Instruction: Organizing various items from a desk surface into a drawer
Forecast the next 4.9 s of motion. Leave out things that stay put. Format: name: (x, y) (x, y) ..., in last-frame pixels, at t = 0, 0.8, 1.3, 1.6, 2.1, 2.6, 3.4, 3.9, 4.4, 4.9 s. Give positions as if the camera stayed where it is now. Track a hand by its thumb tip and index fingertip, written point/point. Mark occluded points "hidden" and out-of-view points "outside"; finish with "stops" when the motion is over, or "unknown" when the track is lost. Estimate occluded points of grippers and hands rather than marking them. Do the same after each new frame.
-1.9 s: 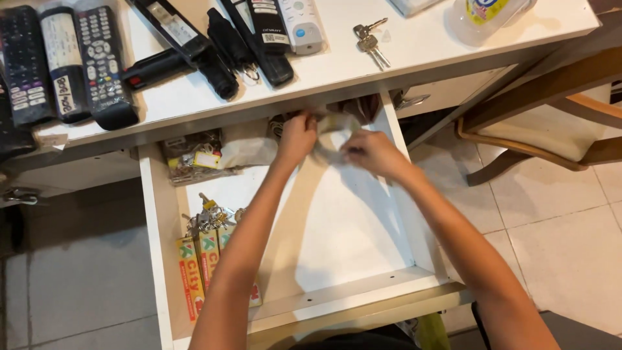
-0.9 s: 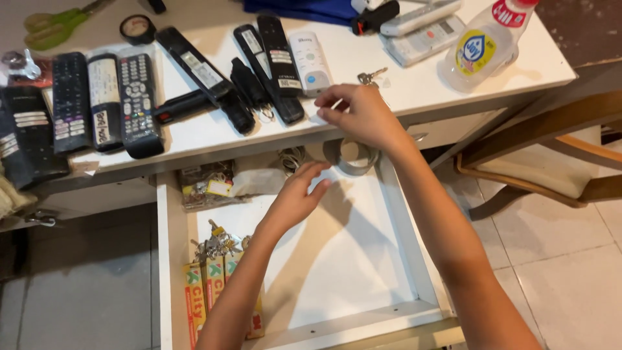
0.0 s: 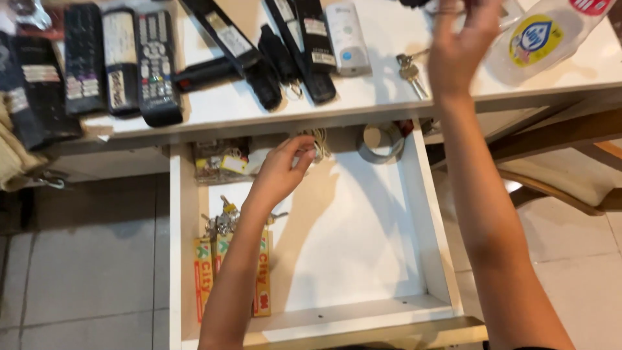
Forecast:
small black flashlight: hidden (356, 157) (329, 147) (334, 148) (334, 146) stops
black flashlight with red button: (206, 74) (206, 74) (206, 74) (206, 74) (219, 68) (347, 150) (345, 143) stops
black key fob with ring: (264, 86) (264, 86) (264, 86) (264, 86) (264, 85) (212, 87) (306, 130) (368, 178) (337, 137) (337, 141)
left hand: (313, 152)/(314, 141) (332, 169)/(327, 154) (329, 178)/(325, 162) (327, 163)/(325, 156) (209, 88)/(200, 63) (231, 111)/(228, 84) (330, 162)/(324, 142) (369, 211)/(376, 180) (327, 162)/(328, 143) (284, 98)/(285, 81)
right hand: outside (357, 147)/(362, 142) (339, 145)/(343, 146) (331, 143)/(337, 140) (256, 99)/(285, 93) (364, 160)/(361, 140) (341, 159)/(353, 145) (370, 187)/(362, 171) (341, 152)/(347, 138) (309, 96)/(305, 86)

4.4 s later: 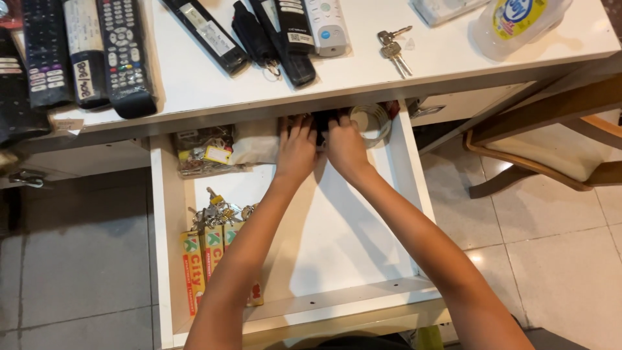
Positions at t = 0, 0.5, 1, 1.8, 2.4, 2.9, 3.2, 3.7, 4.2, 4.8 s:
black key pouch with ring: (254, 36) (254, 36) (285, 34) (341, 128) stops
small bunch of silver keys: (392, 50) (392, 50) (392, 50) (392, 50) (392, 50) (392, 50) (387, 51) (328, 193) (313, 193) (373, 121)
left hand: (315, 151)/(315, 132) (262, 86)/(261, 67) (261, 124)/(271, 119) (330, 140)/(328, 123) (341, 151)/(330, 123) (347, 194)/(340, 162) (341, 193)/(340, 168) (309, 201)/(306, 181) (304, 203)/(304, 191) (314, 209)/(310, 190)
right hand: (329, 140)/(334, 126) (288, 83)/(283, 72) (277, 20)/(288, 15) (333, 141)/(349, 126) (353, 163)/(352, 144) (403, 60)/(399, 54) (386, 34)/(387, 32) (329, 175)/(328, 175) (317, 198)/(317, 180) (374, 124)/(373, 114)

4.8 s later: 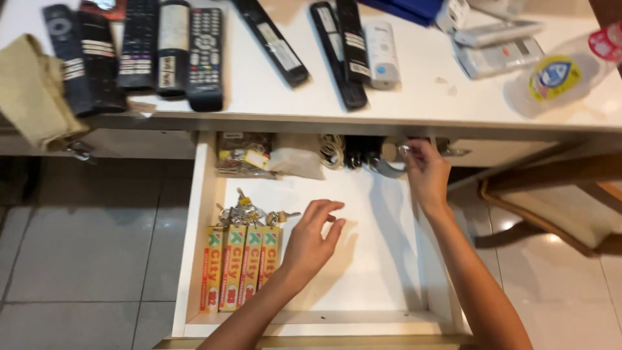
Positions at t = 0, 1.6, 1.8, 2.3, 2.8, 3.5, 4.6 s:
black electrical tape roll: hidden outside outside (336, 212) (446, 161) (462, 171) (402, 150)
black electrical tape roll: hidden outside outside (320, 218) (405, 162) (408, 155) hidden
left hand: (343, 220)/(342, 202) (301, 203)/(304, 190) (281, 190)/(281, 179) (303, 186)/(328, 196) (420, 173)/(394, 148) (393, 168)/(393, 160) (330, 168)/(327, 167)
right hand: (406, 154)/(406, 144) outside (187, 14)/(187, 1) (339, 234)/(337, 206) (429, 169)/(435, 146) (447, 176)/(461, 158) (406, 161)/(405, 153)

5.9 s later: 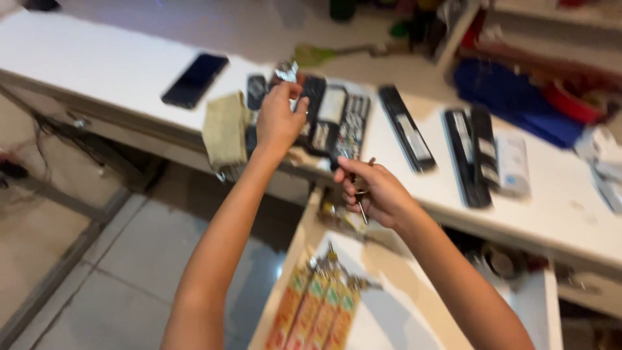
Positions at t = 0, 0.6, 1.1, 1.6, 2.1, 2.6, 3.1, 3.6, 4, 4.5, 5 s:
small bunch of silver keys: (360, 194) (318, 148) (396, 167) (542, 314) (585, 322) (563, 317) (544, 313) (528, 310) (538, 295) (522, 281) (536, 281)
black electrical tape roll: hidden hidden hidden hidden hidden (480, 254) (448, 290) (465, 282) (494, 252) (484, 254) (496, 262)
black electrical tape roll: hidden hidden hidden hidden hidden (477, 253) (459, 297) (477, 289) (503, 254) (499, 247) (499, 247)
padlock in orange packaging: (287, 74) (283, 56) (354, 118) (511, 279) (567, 280) (548, 281) (504, 260) stops
left hand: (305, 101)/(299, 93) (292, 61)/(270, 57) (366, 148)/(339, 113) (456, 285)/(452, 262) (475, 251)/(474, 251) (466, 245)/(459, 242) (445, 284)/(439, 280) (469, 277)/(451, 273) (490, 248)/(475, 249) (482, 253)/(465, 243) (480, 253)/(476, 249)
right hand: (342, 158)/(336, 177) (302, 119)/(297, 131) (381, 130)/(375, 137) (509, 295)/(515, 292) (547, 300)/(555, 294) (529, 297)/(531, 291) (487, 282)/(488, 266) (488, 272)/(499, 273) (524, 273)/(518, 269) (507, 266)/(510, 258) (529, 267)/(533, 260)

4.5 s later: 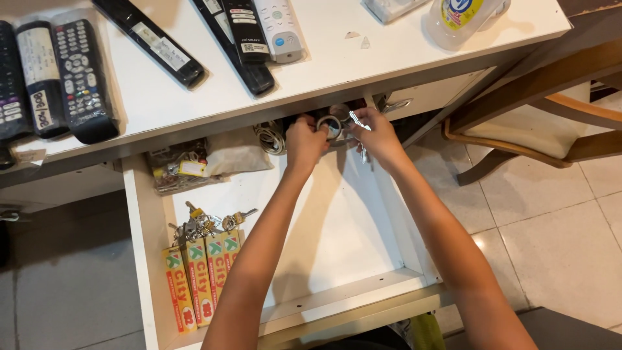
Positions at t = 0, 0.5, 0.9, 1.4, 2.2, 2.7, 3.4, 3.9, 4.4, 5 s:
small bunch of silver keys: (361, 134) (369, 128) (363, 137) (344, 154) (351, 151) stops
black electrical tape roll: (329, 127) (341, 128) (351, 121) stops
white remote with blue button: (280, 27) (280, 27) (280, 27) (280, 27) (280, 27) (280, 27) (325, 108) (303, 186) (298, 196) (308, 210)
long white remote: hidden hidden hidden hidden hidden outside outside outside outside (380, 173)
left hand: (326, 127)/(314, 125) (327, 128)/(323, 126) (325, 128)/(320, 125) (303, 186)/(298, 182) (314, 127)/(297, 125) (281, 171)/(268, 159) (276, 183)/(251, 159) (319, 202)/(295, 175) (313, 207)/(291, 181) (322, 205)/(302, 196)
right hand: (351, 126)/(352, 117) (365, 116)/(368, 107) (351, 133)/(354, 117) (349, 170)/(346, 165) (331, 177)/(334, 166) (307, 104)/(305, 94) (332, 88)/(342, 42) (359, 44)/(373, 34) outside (404, 183)/(409, 152)

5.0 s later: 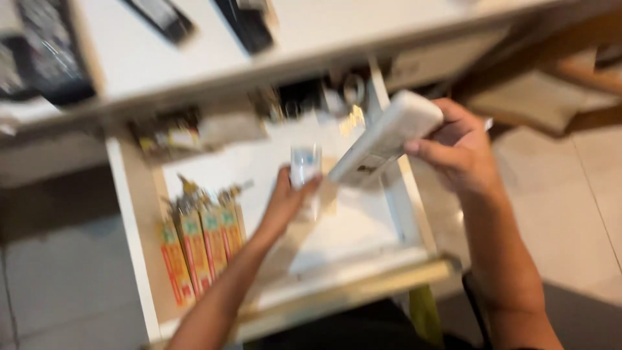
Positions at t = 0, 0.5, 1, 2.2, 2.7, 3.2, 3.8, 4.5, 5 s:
white remote with blue button: (306, 180) (315, 192) (336, 206) hidden (338, 201) stops
long white remote: (385, 139) (388, 195) (389, 198) hidden (375, 200) stops
white remote in plastic wrap: outside outside outside outside outside outside (285, 216) (274, 225) (274, 225)
white remote with dark screen: hidden hidden hidden outside outside (424, 80) (305, 169) stops
white plastic remote holder: outside outside outside outside outside outside outside (312, 121) (280, 156)
left hand: (321, 174)/(299, 166) (340, 198)/(312, 183) (349, 210)/(323, 185) (353, 18)/outside outside (338, 19)/outside (289, 169)/(262, 165) (268, 165)/(263, 133) (266, 163)/(265, 148)
right hand: (410, 149)/(417, 115) (399, 229)/(398, 234) (399, 224)/(393, 214) outside outside (418, 135)/(382, 90) (311, 101)/(297, 88) (340, 117)/(329, 118) (340, 168)/(335, 163)

